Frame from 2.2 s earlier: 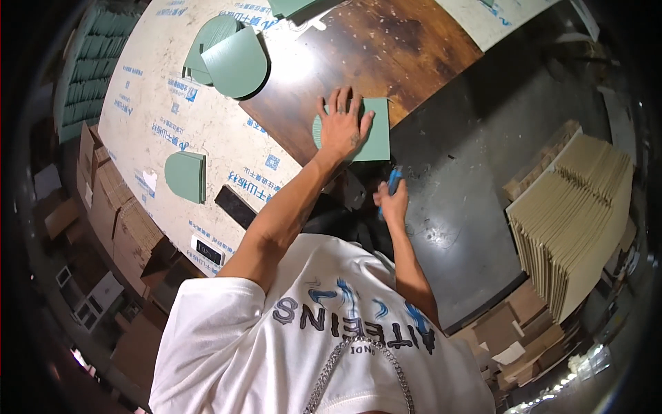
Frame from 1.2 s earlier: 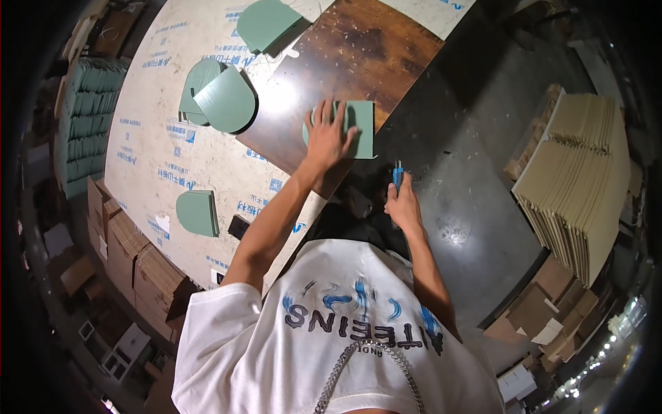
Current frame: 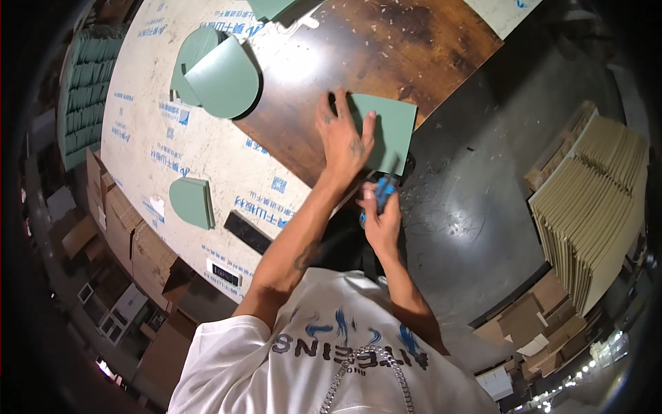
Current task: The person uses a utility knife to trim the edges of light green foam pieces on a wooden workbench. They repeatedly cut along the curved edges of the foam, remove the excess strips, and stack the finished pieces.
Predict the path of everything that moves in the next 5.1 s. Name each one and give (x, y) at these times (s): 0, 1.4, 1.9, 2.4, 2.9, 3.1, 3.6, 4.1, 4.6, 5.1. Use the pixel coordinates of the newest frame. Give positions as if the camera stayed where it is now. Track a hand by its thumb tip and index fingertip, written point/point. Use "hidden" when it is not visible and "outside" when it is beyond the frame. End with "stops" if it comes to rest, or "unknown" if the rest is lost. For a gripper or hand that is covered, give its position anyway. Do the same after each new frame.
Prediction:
blue utility knife: (383, 190) (401, 175) (408, 182) (413, 173) (437, 114) (435, 135) (441, 113) (429, 65) (415, 54) (399, 44)
light green arch-shaped panel: (374, 131) (386, 102) (393, 107) (392, 107) (393, 102) (383, 95) (382, 92) (381, 87) (376, 92) (375, 92)
left hand: (370, 115)/(337, 90) (386, 70)/(383, 50) (381, 77)/(394, 53) (382, 75)/(395, 54) (391, 75)/(398, 50) (381, 70)/(365, 46) (383, 81)/(364, 61) (385, 85)/(367, 71) (382, 98)/(336, 100) (391, 97)/(364, 106)
right hand: (379, 189)/(382, 183) (398, 189)/(412, 174) (400, 193)/(417, 178) (407, 185)/(422, 168) (434, 130)/(445, 110) (432, 148)/(443, 129) (437, 125)/(444, 109) (437, 75)/(430, 58) (429, 60)/(410, 45) (413, 47)/(391, 38)

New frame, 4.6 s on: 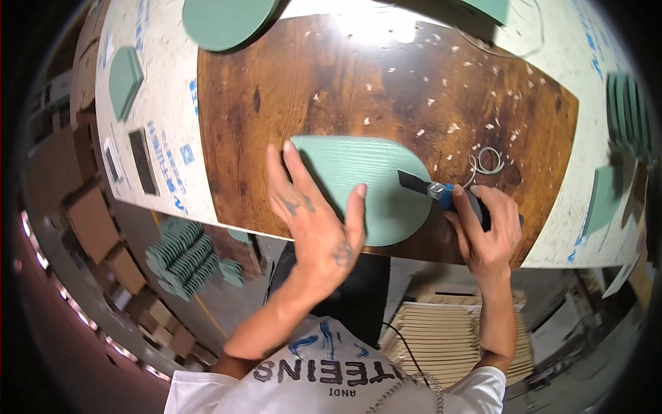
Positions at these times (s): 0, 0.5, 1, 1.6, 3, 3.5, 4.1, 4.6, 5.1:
blue utility knife: (448, 196) (451, 171) (363, 131) (484, 274) (381, 293) (381, 290) (379, 294) (386, 255) (387, 253)
light green arch-shaped panel: (360, 188) (359, 186) (367, 182) (366, 189) (370, 146) (370, 146) (370, 146) (392, 166) (391, 173)
left hand: (361, 191)/(309, 149) (369, 203)/(332, 182) (385, 205)/(344, 193) (384, 212)/(354, 152) unknown
right hand: (450, 214)/(458, 189) (457, 189)/(453, 159) (383, 141)/(349, 117) (453, 263)/(464, 254) (376, 291)/(374, 286) (372, 287)/(385, 275) (366, 295)/(375, 283) (370, 264)/(396, 265) (369, 261)/(395, 265)

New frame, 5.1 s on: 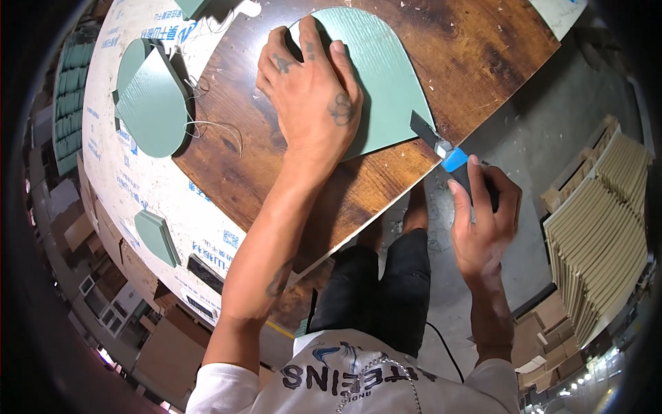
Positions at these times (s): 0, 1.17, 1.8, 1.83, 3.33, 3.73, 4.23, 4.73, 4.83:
blue utility knife: (455, 159) (440, 64) (392, 2) outside (356, 3) (314, 9) (266, 1) (500, 108) (502, 113)
light green arch-shaped panel: (362, 85) (333, 78) (329, 77) (330, 76) (305, 79) (301, 83) (305, 79) (439, 72) (441, 64)
left hand: (344, 46)/(309, 21) (325, 46)/(270, 26) (338, 63)/(298, 38) (339, 63)/(299, 41) (281, 99)/(237, 116) (290, 99)/(248, 112) (293, 101)/(251, 107) (337, 106)/(309, 103) (254, 94)/(222, 92)
right hand: (451, 187)/(470, 160) (451, 87)/(447, 56) (415, 12)/outside (407, 7)/outside (382, 4)/outside (334, 2)/(294, 3) outside (473, 104)/(477, 97) (470, 108)/(476, 99)

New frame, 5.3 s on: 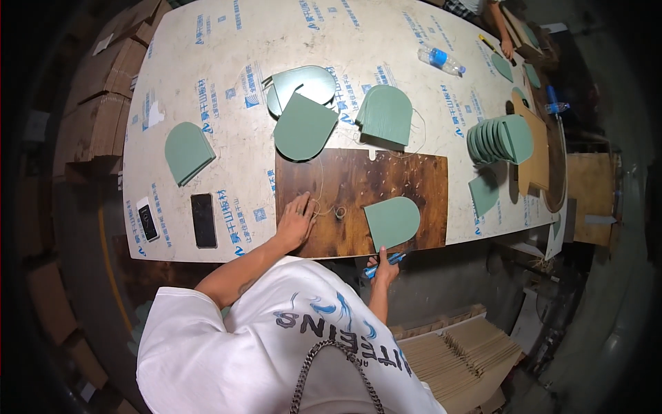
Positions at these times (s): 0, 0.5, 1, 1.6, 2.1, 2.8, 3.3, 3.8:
blue utility knife: (387, 263) (387, 260) (409, 240) (399, 232) (419, 220) stops
thin curled edge strips: (324, 207) (355, 231) (369, 192) (381, 155) (368, 160) (373, 207) (373, 191) (280, 299)
left hand: (313, 219)/(313, 199) (342, 230)/(352, 217) (352, 164)/(358, 155) (382, 173)/(387, 161) (371, 181)/(372, 169) (371, 209)/(366, 202) (377, 190)/(376, 182) (276, 305)/(268, 303)
right hand: (382, 246)/(386, 251) (382, 247)/(387, 252) (389, 238)/(412, 237) (382, 236)/(408, 227) (407, 230)/(428, 206) stops

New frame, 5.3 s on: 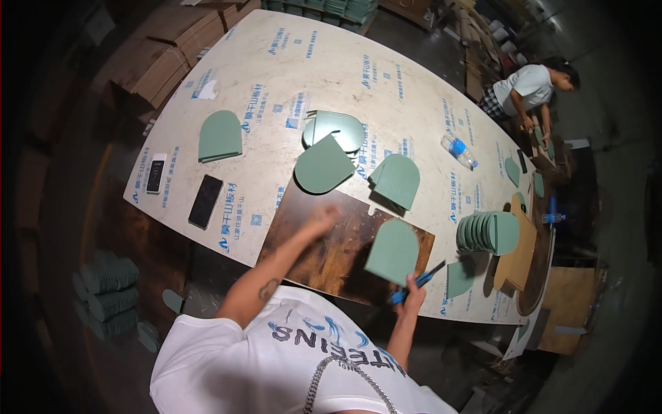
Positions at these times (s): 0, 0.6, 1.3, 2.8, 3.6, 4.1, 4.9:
blue utility knife: (417, 283) (402, 249) (326, 318) (306, 312) (329, 308) (332, 315) (311, 317)
light green arch-shaped panel: (393, 252) (397, 177) stops
light green arch-shaped panel: (323, 165) (322, 164) (345, 284) (348, 283) (341, 283) (357, 280) (340, 279)
left hand: (336, 213)/(333, 211) (306, 164)/(304, 163) (305, 257)/(331, 258) (347, 282)/(362, 269) (350, 268)/(357, 255) (327, 268)/(345, 273) (343, 282)/(359, 271)
right hand: (407, 273)/(407, 269) (399, 238)/(396, 240) (335, 310)/(332, 307) (296, 312)/(297, 319) (329, 296)/(331, 297) (329, 306)/(329, 307) (305, 317)/(315, 318)

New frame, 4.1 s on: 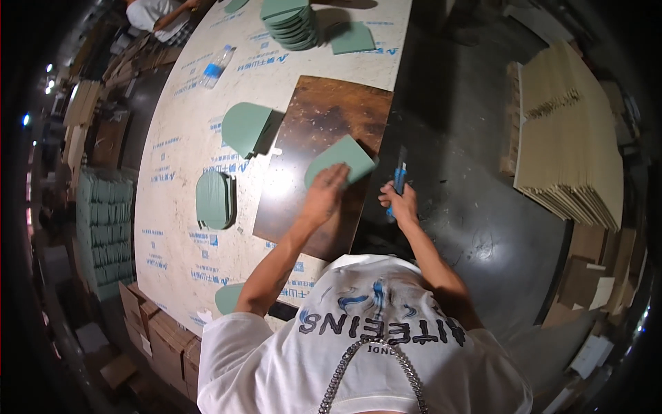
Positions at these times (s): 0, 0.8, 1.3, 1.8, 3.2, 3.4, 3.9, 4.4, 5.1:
blue utility knife: (398, 182) (401, 206) (395, 206) (394, 209) (372, 138) (376, 134) (407, 195) (379, 179) (381, 180)
light green arch-shaped panel: (340, 166) (352, 182) (349, 183) (350, 184) (350, 169) (333, 145) (336, 159) (343, 156) (343, 157)
left hand: (342, 192)/(345, 173) (360, 171)/(347, 154) (359, 171)/(347, 155) (358, 173)/(347, 157) (330, 172)/(333, 173) (302, 168)/(308, 158) (330, 155)/(315, 143) (336, 143)/(324, 131) (331, 148)/(323, 138)
right hand: (388, 185)/(390, 185) (399, 213)/(404, 200) (395, 214)/(401, 212) (392, 217)/(400, 215) (362, 142)/(370, 136) (358, 138)/(358, 133) (409, 171)/(402, 178) (385, 191)/(386, 177) (385, 190)/(387, 177)

